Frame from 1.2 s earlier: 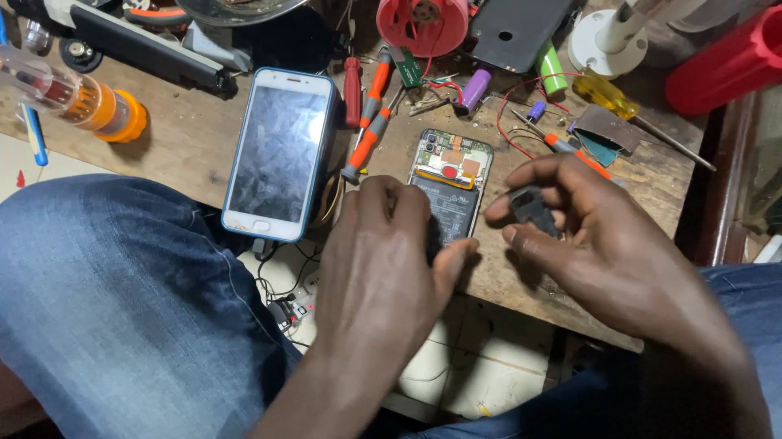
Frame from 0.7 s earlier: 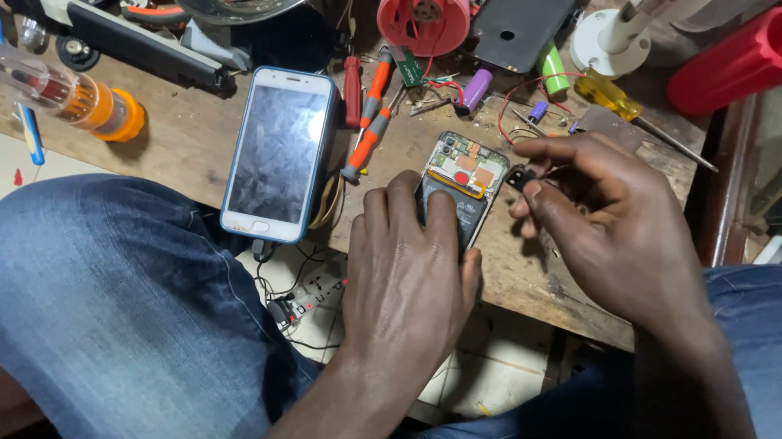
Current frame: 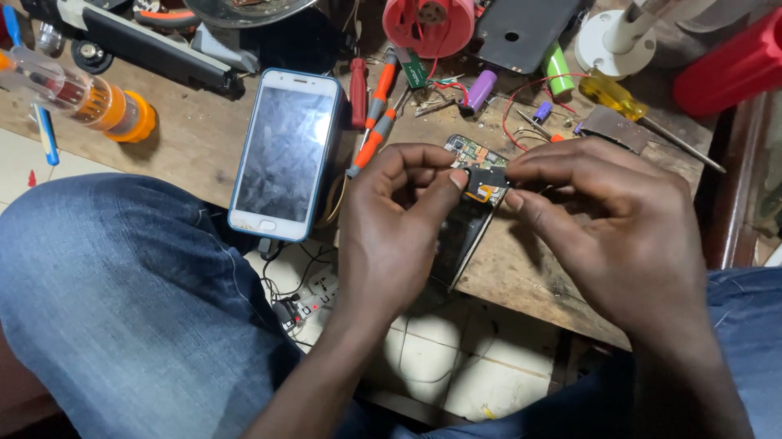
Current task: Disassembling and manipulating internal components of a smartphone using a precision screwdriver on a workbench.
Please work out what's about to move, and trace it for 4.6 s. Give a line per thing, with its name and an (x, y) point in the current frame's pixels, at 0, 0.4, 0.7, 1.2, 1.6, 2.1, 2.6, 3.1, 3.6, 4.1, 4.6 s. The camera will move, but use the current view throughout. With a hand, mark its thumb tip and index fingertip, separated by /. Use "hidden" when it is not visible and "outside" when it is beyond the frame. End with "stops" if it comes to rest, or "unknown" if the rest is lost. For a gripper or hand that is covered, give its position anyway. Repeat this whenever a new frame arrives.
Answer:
small black motherboard cover: (486, 178) (512, 154) (474, 153) (470, 149) (473, 149) stops
left hand: (458, 175)/(454, 164) (439, 178)/(441, 154) (439, 177)/(443, 147) (445, 184)/(450, 156) (456, 186)/(453, 149) (465, 181)/(460, 140) (457, 182)/(456, 135) (454, 188)/(455, 140) (453, 191)/(456, 139) (428, 201)/(471, 147) (441, 199)/(473, 152)
right hand: (509, 196)/(510, 171) (529, 174)/(539, 167) (502, 168)/(499, 165) (504, 164)/(494, 157) (510, 169)/(496, 158) (512, 172)/(500, 160) (511, 178)/(498, 163) (507, 179)/(496, 165) (519, 173)/(508, 154) (519, 175)/(505, 161) (520, 178)/(506, 162)

